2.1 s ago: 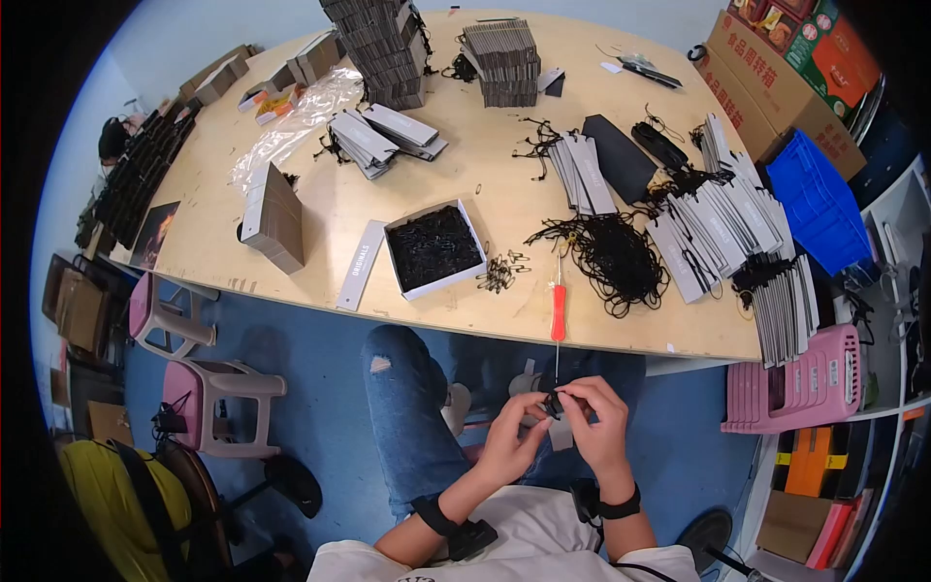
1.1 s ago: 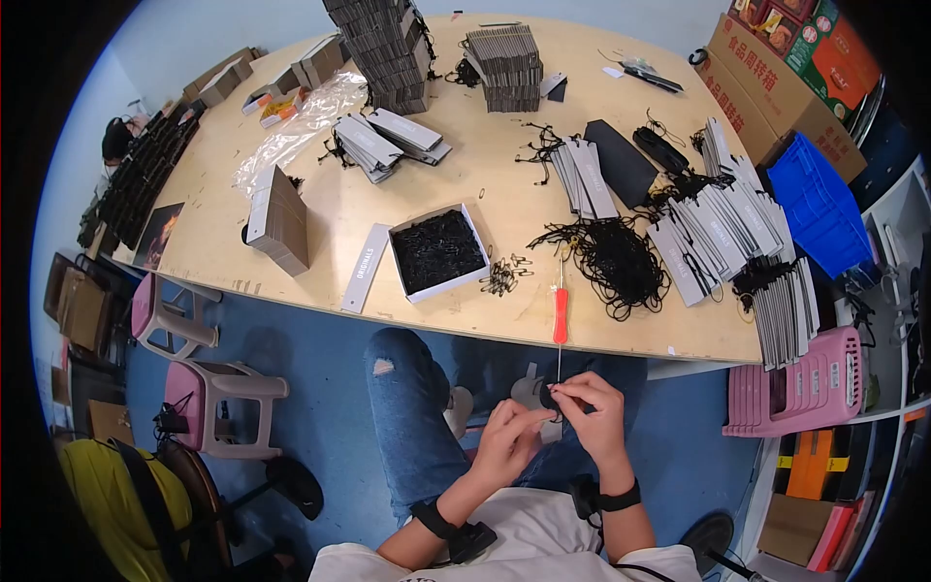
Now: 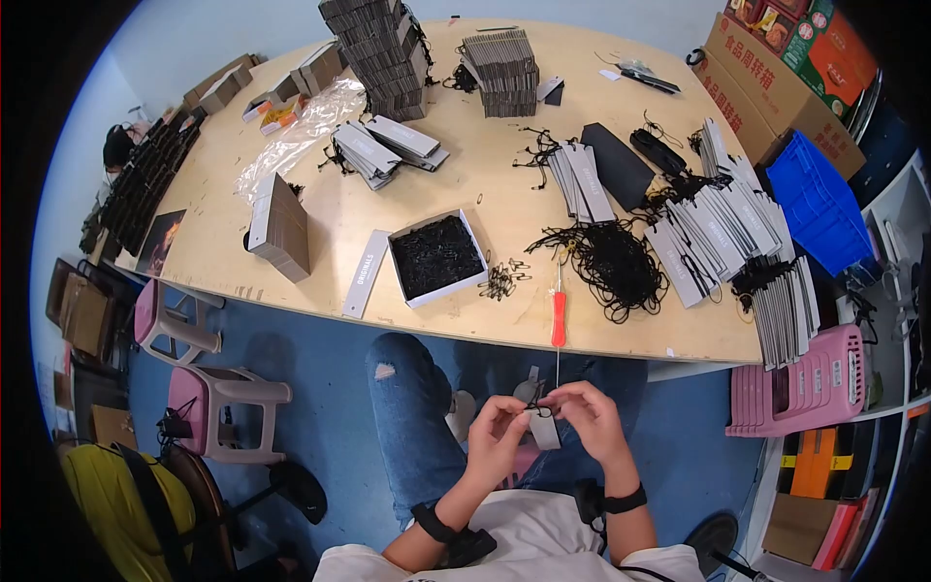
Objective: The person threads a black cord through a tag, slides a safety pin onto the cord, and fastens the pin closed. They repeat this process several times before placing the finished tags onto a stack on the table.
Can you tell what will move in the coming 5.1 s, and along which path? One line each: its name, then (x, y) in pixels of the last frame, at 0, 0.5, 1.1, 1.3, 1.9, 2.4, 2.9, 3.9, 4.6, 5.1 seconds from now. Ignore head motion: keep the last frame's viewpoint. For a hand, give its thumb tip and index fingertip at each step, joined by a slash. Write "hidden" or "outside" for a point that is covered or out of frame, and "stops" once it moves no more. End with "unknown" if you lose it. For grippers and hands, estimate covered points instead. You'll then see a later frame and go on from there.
gray paper hang tag: (544, 429) (559, 439) (578, 443) (581, 442) (573, 456) (573, 456) (581, 452) (589, 396) (581, 398) (578, 399)
black cord loop: (540, 409) (531, 412) (527, 418) (518, 415) (508, 429) (501, 424) (538, 430) (628, 350) (619, 361) (611, 362)
left hand: (529, 416)/(523, 408) (517, 416)/(509, 411) (500, 409)/(500, 403) (482, 399)/(484, 392) (471, 395)/(472, 390) (465, 392)/(464, 385) (484, 405)/(482, 400) (551, 451)/(552, 446) stops
right hand: (550, 412)/(550, 396) (552, 436)/(558, 422) (567, 442)/(561, 424) (573, 440)/(567, 424) (563, 455)/(555, 439) (587, 456)/(571, 429) (599, 461)/(593, 438) (573, 422)/(595, 409) (565, 422)/(587, 412) (559, 421)/(583, 413)

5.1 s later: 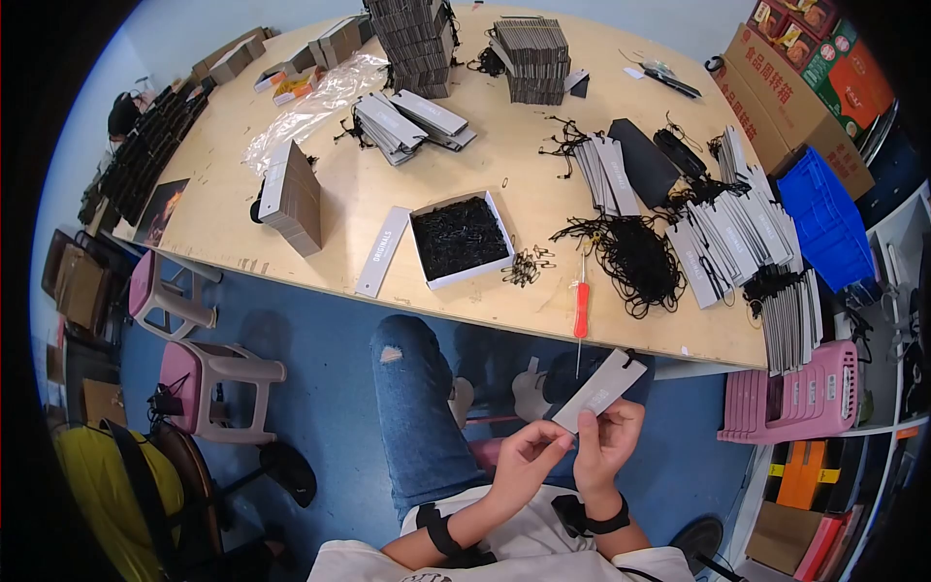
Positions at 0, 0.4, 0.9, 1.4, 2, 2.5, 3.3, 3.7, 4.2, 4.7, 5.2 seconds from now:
gray paper hang tag: (601, 391) (610, 382) (604, 387) (605, 386) (606, 381) (600, 382) (630, 171) (622, 181) stops
black cord loop: (633, 356) (646, 340) (638, 347) (637, 348) (643, 336) (621, 330) (620, 114) hidden hidden hidden hidden
left hand: (564, 441)/(568, 439) (562, 438)/(565, 433) (558, 431)/(561, 432) (558, 431)/(563, 428) (555, 430)/(559, 428) (548, 427)/(547, 423) (499, 404)/(502, 394) (494, 405)/(499, 400) (506, 420)/(509, 416) (504, 437)/(499, 414) (536, 431)/(531, 432)
right hand: (581, 413)/(604, 407) (592, 405)/(613, 398) (587, 406)/(609, 401) (585, 407)/(608, 402) (594, 399)/(612, 397) (599, 394)/(610, 395) (643, 185)/(639, 185) (633, 206)/(638, 194) (556, 266)/(563, 261) (531, 429)/(537, 420) (622, 368)/(621, 360)

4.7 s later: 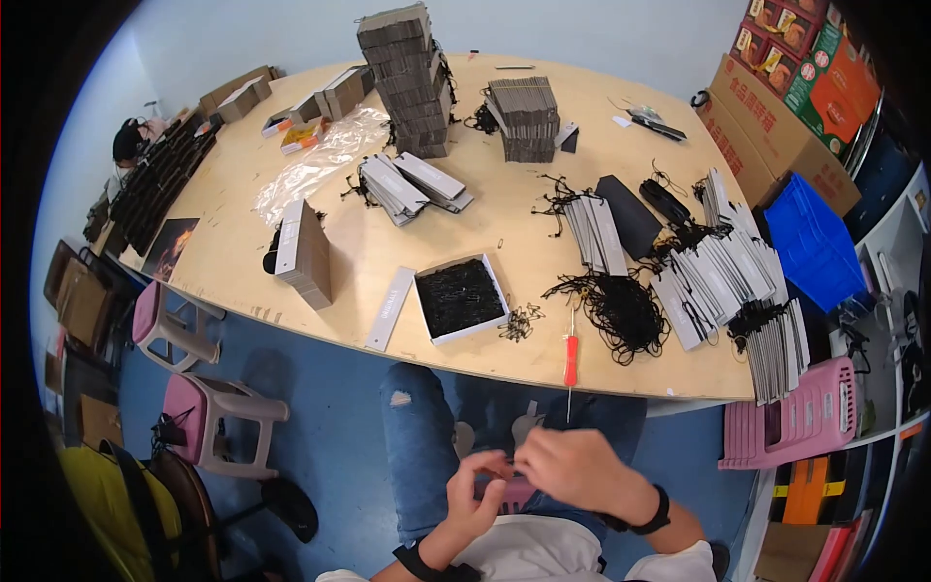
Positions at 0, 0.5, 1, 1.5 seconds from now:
black cord loop: hidden hidden (638, 334) (709, 279)
left hand: (502, 475)/(497, 455) (532, 469)/(527, 470) (534, 473)/(527, 473) (526, 467)/(526, 467)
right hand: (526, 467)/(531, 460) (607, 411)/(606, 405) (654, 333)/(662, 335) (755, 272)/(757, 272)

